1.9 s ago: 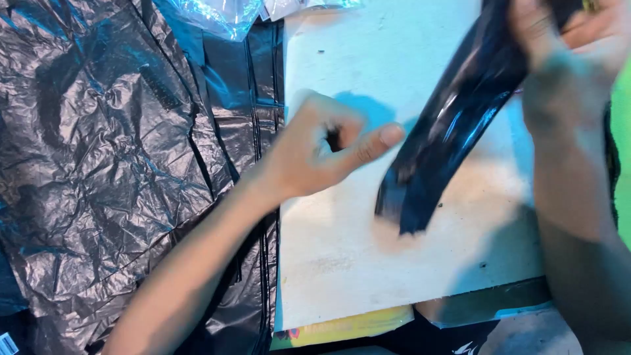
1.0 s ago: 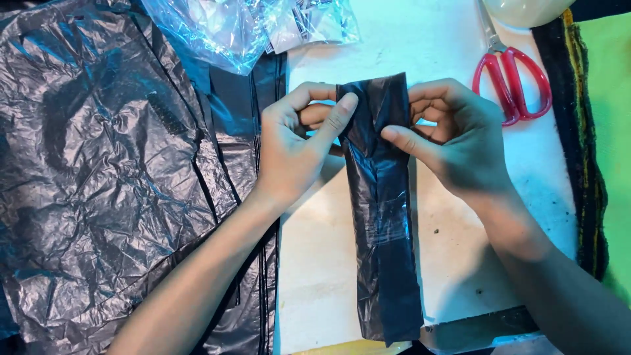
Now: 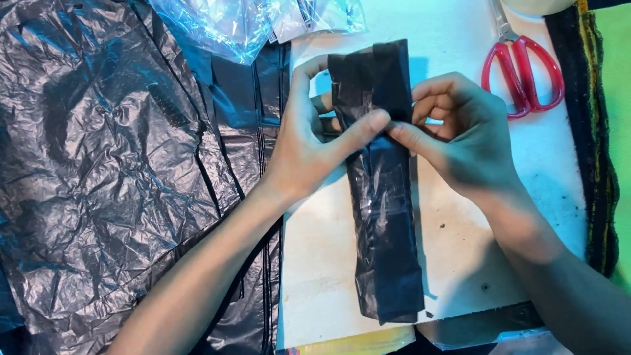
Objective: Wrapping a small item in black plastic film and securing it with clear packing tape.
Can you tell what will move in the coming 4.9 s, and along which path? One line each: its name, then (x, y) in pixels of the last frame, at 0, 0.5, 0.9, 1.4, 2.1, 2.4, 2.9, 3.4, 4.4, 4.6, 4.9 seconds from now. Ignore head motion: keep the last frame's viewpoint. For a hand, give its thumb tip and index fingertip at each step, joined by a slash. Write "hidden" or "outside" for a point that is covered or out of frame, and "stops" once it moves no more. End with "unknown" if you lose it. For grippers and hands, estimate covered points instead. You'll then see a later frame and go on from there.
item wrapped in black plastic film: (380, 185) (379, 187) (393, 178) (399, 186) (409, 210) (406, 206) (409, 206) (410, 199) (370, 114) (362, 101) (344, 79)
left hand: (375, 125)/(341, 66) (367, 108)/(329, 54) (382, 127)/(347, 63) (385, 128)/(354, 147) (406, 226)/(414, 118) (400, 224)/(414, 133) (397, 222)/(413, 161) (401, 211)/(418, 175) (361, 101)/(339, 74) (340, 86)/(314, 62) (309, 71)/(285, 50)
right hand: (392, 128)/(409, 98) (398, 115)/(407, 91) (428, 93)/(428, 91) (436, 108)/(438, 91) (470, 91)/(463, 97) (454, 94)/(451, 109) (467, 118)/(446, 116) (465, 105)/(454, 110) (427, 160)/(419, 147) (423, 192)/(404, 162) (454, 169)/(427, 118)

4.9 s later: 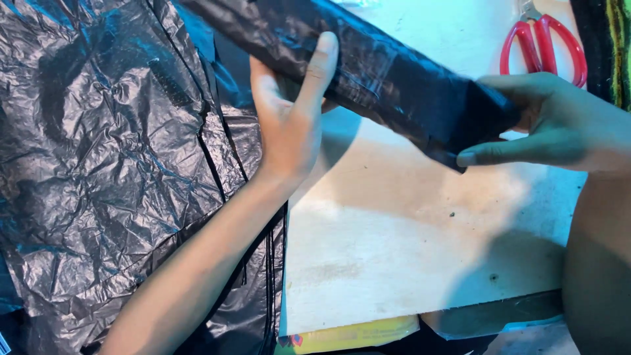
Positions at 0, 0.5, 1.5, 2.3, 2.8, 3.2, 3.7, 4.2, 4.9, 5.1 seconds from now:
item wrapped in black plastic film: (360, 61) (321, 42) (383, 134) (394, 173) (390, 174) (389, 175) (387, 179) (389, 185) stops
left hand: (326, 49)/(299, 27) (279, 44)/(252, 21) (373, 89)/(325, 66) (400, 108)/(393, 102) (390, 99)/(352, 28) (383, 97)/(393, 69) (389, 96)/(381, 69) (410, 129)/(408, 110) (403, 132)/(402, 105) (402, 134)/(395, 94)
right hand: (471, 160)/(443, 105) (476, 67)/(484, 56) outside/(527, 54) (417, 116)/(431, 121) (412, 102)/(433, 82) (409, 106)/(433, 85) (421, 105)/(411, 98) (403, 97)/(417, 77) (412, 83)/(422, 61) (411, 88)/(419, 68)

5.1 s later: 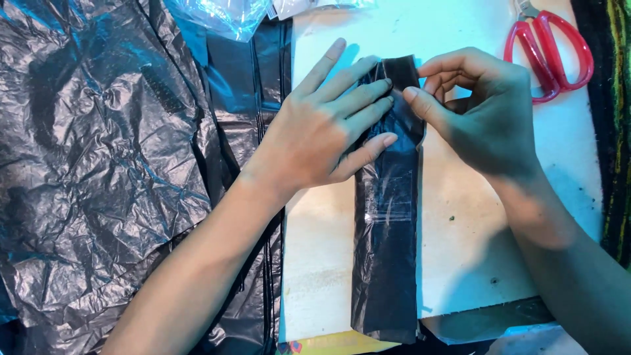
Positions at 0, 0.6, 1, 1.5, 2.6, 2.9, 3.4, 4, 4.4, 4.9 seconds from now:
item wrapped in black plastic film: (387, 197) (391, 202) (392, 203) (392, 206) (391, 209) (392, 210) (392, 211) (392, 219) stops
left hand: (397, 141)/(392, 99) (400, 140)/(397, 60) (400, 143)/(397, 100) (402, 155)/(397, 99) (405, 153)/(388, 96) (405, 149)/(394, 110) (403, 143)/(387, 114) (398, 145)/(381, 112) (405, 151)/(357, 135) (403, 144)/(390, 109)
right hand: (408, 93)/(416, 73) (427, 97)/(430, 75) (422, 97)/(422, 82) (414, 125)/(404, 107) (446, 124)/(427, 128) (452, 109)/(430, 124) (399, 101)/(400, 67) (399, 102)/(385, 57) (408, 103)/(390, 66) (422, 103)/(406, 107)

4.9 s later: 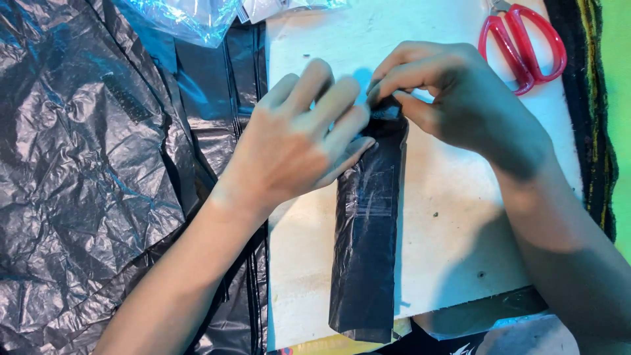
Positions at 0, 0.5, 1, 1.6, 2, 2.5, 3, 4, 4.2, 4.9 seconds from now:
item wrapped in black plastic film: (369, 213) (367, 216) (363, 216) (356, 212) (356, 213) (357, 189) (339, 129) (373, 134) (369, 143) (361, 172)
left hand: (373, 136)/(355, 102) (368, 131)/(358, 117) (359, 126)/(358, 84) (357, 108)/(359, 105) (356, 105)/(347, 110) (340, 91)/(344, 68) (268, 41)/(263, 19) (292, 62)/(278, 31) (295, 59)/(282, 31) (310, 65)/(302, 41)
right hand: (389, 94)/(373, 99) (403, 95)/(376, 109) (390, 109)/(397, 73) (373, 130)/(373, 89) (374, 114)/(371, 100) (371, 131)/(378, 105) (374, 194)/(405, 175) (406, 180)/(410, 187) (393, 192)/(451, 186) (386, 241)/(446, 189)

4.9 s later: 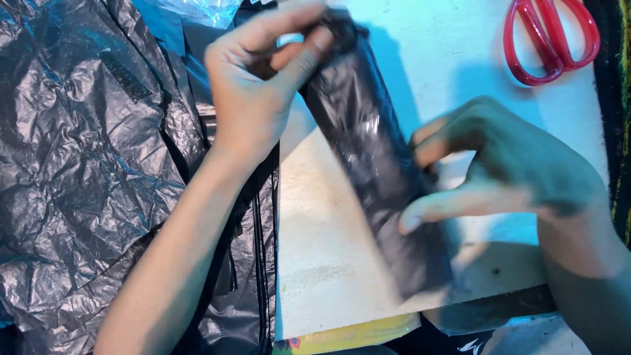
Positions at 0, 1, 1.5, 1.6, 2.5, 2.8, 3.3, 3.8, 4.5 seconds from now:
item wrapped in black plastic film: (375, 158) (377, 195) (373, 196) (373, 201) (377, 196) (377, 202) (374, 203) (380, 206) (385, 178)
left hand: (324, 40)/(316, 12) (384, 108)/(399, 88) (377, 107)/(382, 103) (380, 114)/(387, 106) (371, 104)/(374, 74) (374, 112)/(377, 89) (374, 113)/(380, 71) (375, 115)/(384, 68) (398, 141)/(407, 84)
right hand: (399, 231)/(466, 177) (411, 95)/(416, 81) (389, 130)/(402, 80) (392, 126)/(399, 77) (407, 117)/(402, 112) (407, 135)/(395, 116) (407, 136)/(416, 137) (398, 132)/(405, 126) (418, 80)/(421, 75)

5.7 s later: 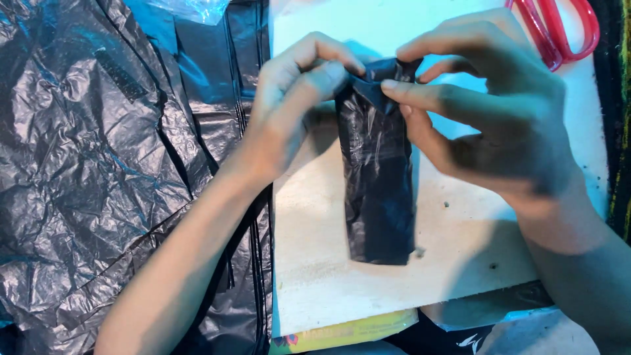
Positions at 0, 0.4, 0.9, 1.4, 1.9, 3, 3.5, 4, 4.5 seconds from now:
item wrapped in black plastic film: (379, 163) (384, 141) (396, 108) (394, 133) (373, 156) (372, 172) (371, 175) (379, 176) (394, 153)
left hand: (335, 74)/(357, 74) (356, 84)/(341, 54) (377, 95)/(376, 50) (391, 120)/(383, 73) (372, 111)/(392, 83) (380, 117)/(383, 119) (383, 115)/(401, 105) (384, 119)/(398, 104) (393, 145)/(381, 109)
right hand: (405, 89)/(386, 90) (344, 160)/(376, 77) (397, 114)/(450, 5) (470, 56)/(491, 13) (448, 77)/(449, 73) (437, 102)/(432, 89) (430, 103)/(428, 78) (431, 101)/(438, 91) (407, 155)/(406, 93)

